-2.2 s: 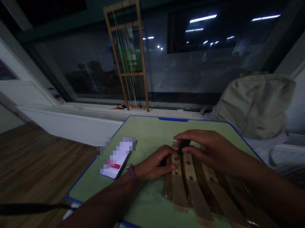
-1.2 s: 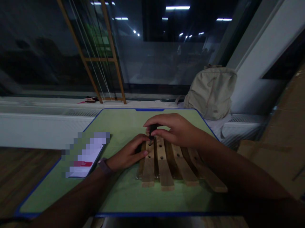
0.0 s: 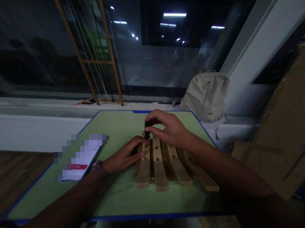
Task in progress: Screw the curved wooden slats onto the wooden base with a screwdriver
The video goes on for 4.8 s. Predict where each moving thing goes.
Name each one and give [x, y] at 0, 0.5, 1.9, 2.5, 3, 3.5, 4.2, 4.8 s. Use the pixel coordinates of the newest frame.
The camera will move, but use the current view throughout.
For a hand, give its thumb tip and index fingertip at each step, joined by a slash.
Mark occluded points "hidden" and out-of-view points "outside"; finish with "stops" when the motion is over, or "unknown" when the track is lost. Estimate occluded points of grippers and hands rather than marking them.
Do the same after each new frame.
right hand: [147, 128]/[146, 124] [148, 129]/[146, 124] [147, 130]/[147, 124] [148, 131]/[154, 130] [146, 135]/[145, 126] [148, 131]/[136, 119] [146, 133]/[144, 127] [144, 134]/[144, 123]

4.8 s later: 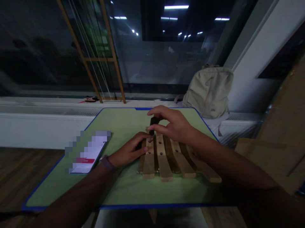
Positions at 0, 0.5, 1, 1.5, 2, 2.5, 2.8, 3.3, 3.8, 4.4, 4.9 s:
right hand: [148, 130]/[147, 119] [147, 131]/[148, 121] [148, 133]/[145, 123] [150, 131]/[137, 121] [151, 129]/[146, 123] [151, 126]/[146, 122] [151, 128]/[142, 115] [150, 129]/[140, 116] [151, 129]/[140, 122] [149, 128]/[146, 119] [151, 125]/[147, 119]

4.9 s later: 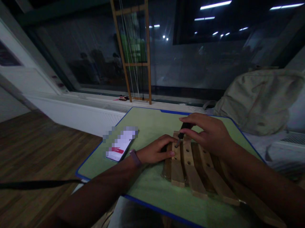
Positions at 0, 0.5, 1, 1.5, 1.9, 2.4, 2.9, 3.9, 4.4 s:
black-handled screwdriver: [184, 130] [186, 131] [183, 132] [182, 132] [189, 135] [188, 133] [187, 134] [188, 141] [188, 140]
right hand: [182, 131]/[179, 124] [184, 129]/[179, 121] [183, 133]/[173, 123] [184, 134]/[172, 126] [180, 137]/[190, 138] [179, 138]/[186, 135] [179, 138]/[183, 133] [182, 144]/[185, 142] [186, 142]/[182, 140]

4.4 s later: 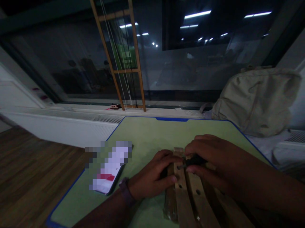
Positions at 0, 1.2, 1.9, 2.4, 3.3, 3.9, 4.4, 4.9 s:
black-handled screwdriver: [193, 161] [196, 154] [233, 140] [235, 160] [239, 179] hidden hidden hidden
left hand: [178, 180]/[183, 161] [160, 166]/[165, 160] [157, 152]/[158, 153] [149, 149]/[150, 140] [180, 153]/[179, 153] [177, 210]/[182, 166] [180, 218]/[180, 171] [181, 217]/[179, 172]
right hand: [191, 165]/[186, 162] [180, 161]/[193, 155] [210, 140]/[223, 144] [208, 171]/[214, 164] [203, 182]/[202, 177] unknown

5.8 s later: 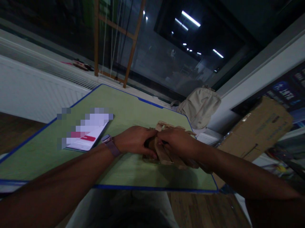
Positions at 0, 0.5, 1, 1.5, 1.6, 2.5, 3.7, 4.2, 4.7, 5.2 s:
black-handled screwdriver: hidden [196, 121] [186, 124] [181, 128] [181, 128] [180, 126] [179, 126] [178, 125] [177, 128] [176, 129]
left hand: [158, 158]/[157, 139] [155, 155]/[161, 132] [154, 145]/[159, 131] stops
right hand: [162, 142]/[161, 145] [190, 125]/[185, 122] [190, 121]/[183, 120] [183, 123]/[178, 126] [183, 123]/[178, 125] [182, 125]/[175, 121] [181, 130]/[173, 118] [181, 129]/[174, 119] [181, 130]/[174, 116] [179, 130]/[172, 123]

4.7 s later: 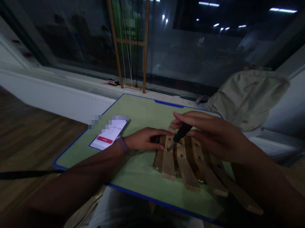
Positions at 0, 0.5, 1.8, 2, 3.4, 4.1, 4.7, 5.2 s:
black-handled screwdriver: [181, 132] [182, 133] [185, 135] [184, 135] [188, 132] [191, 135] [185, 138] [189, 140]
left hand: [165, 150]/[174, 135] [166, 150]/[174, 135] [165, 145]/[173, 134] [165, 145]/[174, 135] [159, 128]/[157, 132] [165, 142]/[170, 137] stops
right hand: [190, 135]/[174, 117] [187, 135]/[176, 125] [190, 135]/[179, 130] [188, 138]/[174, 127] [180, 137]/[181, 129] [195, 134]/[180, 132] [188, 137]/[172, 128] [184, 135]/[169, 126]

